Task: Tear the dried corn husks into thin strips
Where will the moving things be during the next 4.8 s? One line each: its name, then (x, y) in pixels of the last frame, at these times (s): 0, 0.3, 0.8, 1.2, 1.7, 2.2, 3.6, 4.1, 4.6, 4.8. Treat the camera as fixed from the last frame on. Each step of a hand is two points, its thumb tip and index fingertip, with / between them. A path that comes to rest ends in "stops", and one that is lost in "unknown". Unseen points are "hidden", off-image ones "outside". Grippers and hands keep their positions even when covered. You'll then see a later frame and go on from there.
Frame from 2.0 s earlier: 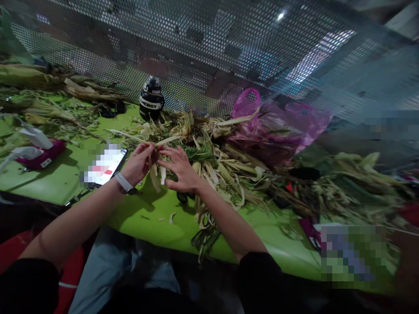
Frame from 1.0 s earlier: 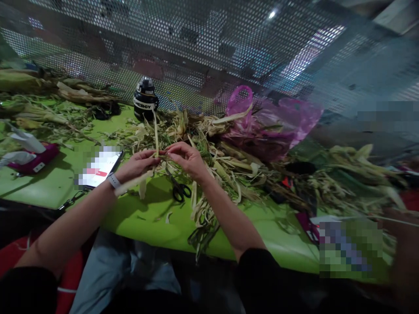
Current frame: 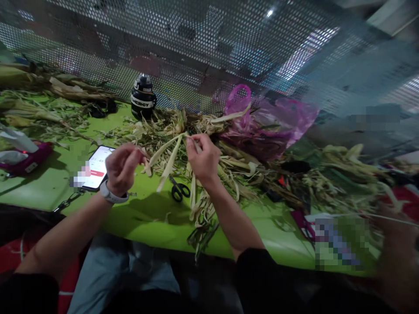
knotted pale corn husk strips: (180, 138) (190, 136) (148, 144) (132, 134) (142, 141) (155, 148) (148, 146) (153, 154) (162, 154) (159, 154)
left hand: (138, 151)/(142, 157) (164, 176)/(173, 176) (148, 146)/(153, 146) (131, 133)/(132, 132) (143, 140)/(146, 139) (154, 154)/(150, 159) (152, 147)/(147, 141) (158, 154)/(157, 152) (163, 164)/(163, 160) (163, 161)/(162, 160)
right hand: (191, 138)/(191, 140) (197, 134)/(197, 138) (158, 166)/(151, 155) (154, 174)/(153, 172) (155, 164)/(154, 153) (165, 156)/(163, 157) (163, 157)/(173, 136) (163, 168)/(154, 156) (166, 154)/(165, 155) (164, 156)/(166, 155)

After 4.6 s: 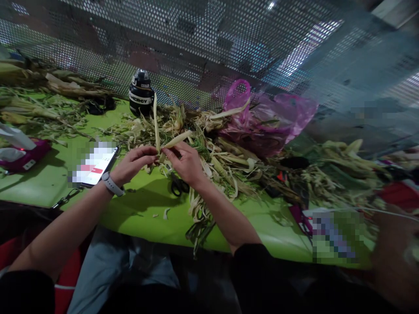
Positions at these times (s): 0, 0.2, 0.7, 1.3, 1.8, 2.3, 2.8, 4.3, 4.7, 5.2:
knotted pale corn husk strips: (159, 150) (157, 151) (150, 146) (148, 149) (157, 151) (156, 150) (151, 145) (154, 155) (153, 152) (162, 160)
left hand: (160, 160)/(160, 157) (161, 158)/(160, 157) (154, 147)/(148, 143) (152, 146)/(149, 144) (157, 154)/(157, 152) (157, 154)/(153, 150) (151, 150)/(142, 149) (159, 160)/(148, 153) (156, 155)/(150, 151) (165, 168)/(164, 165)
right hand: (164, 150)/(163, 152) (162, 152)/(164, 152) (161, 157)/(161, 156) (162, 168)/(157, 168) (167, 150)/(169, 153) (163, 149)/(165, 150) (176, 149)/(166, 143) (154, 156)/(164, 149) (157, 158)/(158, 152) (163, 152)/(166, 154)

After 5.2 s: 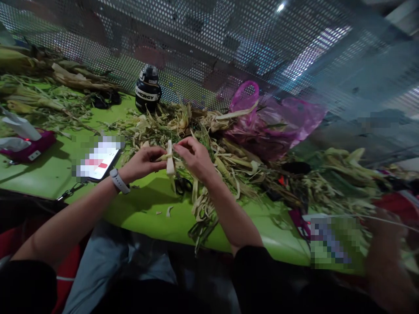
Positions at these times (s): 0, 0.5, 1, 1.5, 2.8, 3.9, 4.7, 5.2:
knotted pale corn husk strips: (170, 157) (178, 170) (178, 168) (167, 148) (154, 145) (161, 163) (174, 174) (167, 160)
left hand: (172, 165)/(170, 162) (176, 177)/(173, 182) (176, 167)/(174, 175) (169, 151)/(168, 156) (161, 145)/(162, 147) (172, 180)/(162, 182) (178, 178)/(160, 183) (172, 160)/(170, 168)
right hand: (171, 149)/(174, 152) (176, 137)/(180, 144) (174, 140)/(174, 140) (174, 143)/(170, 144) (174, 152)/(173, 147) (157, 166)/(153, 159) (166, 152)/(168, 157) (170, 152)/(176, 155)

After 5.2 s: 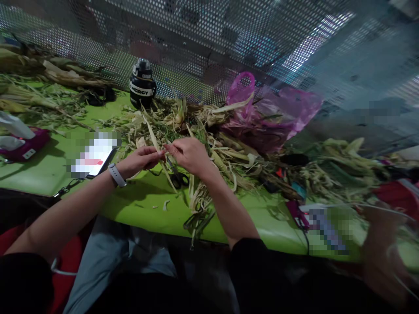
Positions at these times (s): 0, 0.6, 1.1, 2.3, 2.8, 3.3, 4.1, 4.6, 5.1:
knotted pale corn husk strips: (161, 154) (162, 147) (157, 143) (162, 145) (153, 138) (148, 137) (154, 143) (162, 150) (144, 137)
left hand: (165, 154)/(164, 162) (162, 147)/(168, 154) (159, 142)/(159, 141) (164, 147)/(168, 151) (157, 141)/(158, 140) (150, 137)/(153, 137) (156, 142)/(154, 146) (166, 152)/(162, 158) (150, 138)/(150, 133)
right hand: (163, 146)/(170, 149) (173, 136)/(176, 137) (162, 147)/(166, 154) (172, 135)/(170, 133) (151, 156)/(156, 165) (163, 139)/(163, 155) (178, 139)/(164, 155) (165, 147)/(160, 149) (149, 153)/(148, 158)

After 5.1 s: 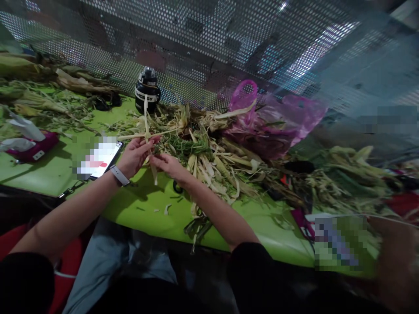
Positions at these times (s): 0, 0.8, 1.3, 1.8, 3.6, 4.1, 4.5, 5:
knotted pale corn husk strips: (149, 141) (160, 150) (153, 146) (165, 151) (159, 149) (164, 147) (155, 144) (158, 142)
left hand: (154, 142)/(154, 137) (160, 151)/(162, 150) (158, 147)/(155, 149) (164, 163)/(165, 159) unknown
right hand: (152, 157)/(152, 161) (171, 144)/(173, 147) (164, 156)/(170, 157) (168, 149)/(171, 153) (162, 156)/(158, 153) (166, 146)/(168, 151) (165, 156)/(158, 152) (160, 157)/(158, 158)

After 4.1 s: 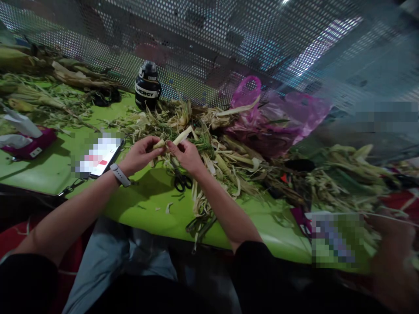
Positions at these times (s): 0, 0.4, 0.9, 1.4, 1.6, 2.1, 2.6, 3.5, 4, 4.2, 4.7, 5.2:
knotted pale corn husk strips: (166, 145) (157, 142) (159, 140) (158, 140) (162, 140) (165, 140) (166, 142) (162, 145) (161, 145) (162, 149) stops
left hand: (166, 152)/(164, 148) (159, 141)/(156, 142) (162, 143)/(158, 139) (159, 142)/(156, 138) (163, 144)/(161, 139) (164, 145)/(163, 142) (166, 146)/(164, 145) (161, 145)/(156, 142) (163, 149)/(153, 144) (164, 150)/(154, 145) (164, 155)/(158, 147) (166, 159)/(167, 157)
right hand: (167, 144)/(170, 149) (166, 154)/(159, 150) (161, 155)/(159, 156) (164, 151)/(164, 151) (178, 136)/(176, 138) (177, 136)/(178, 143) (176, 140)/(177, 145) (173, 154)/(172, 151) (167, 151)/(171, 155) (167, 154)/(171, 159) (165, 151)/(170, 156) (163, 152)/(167, 148)

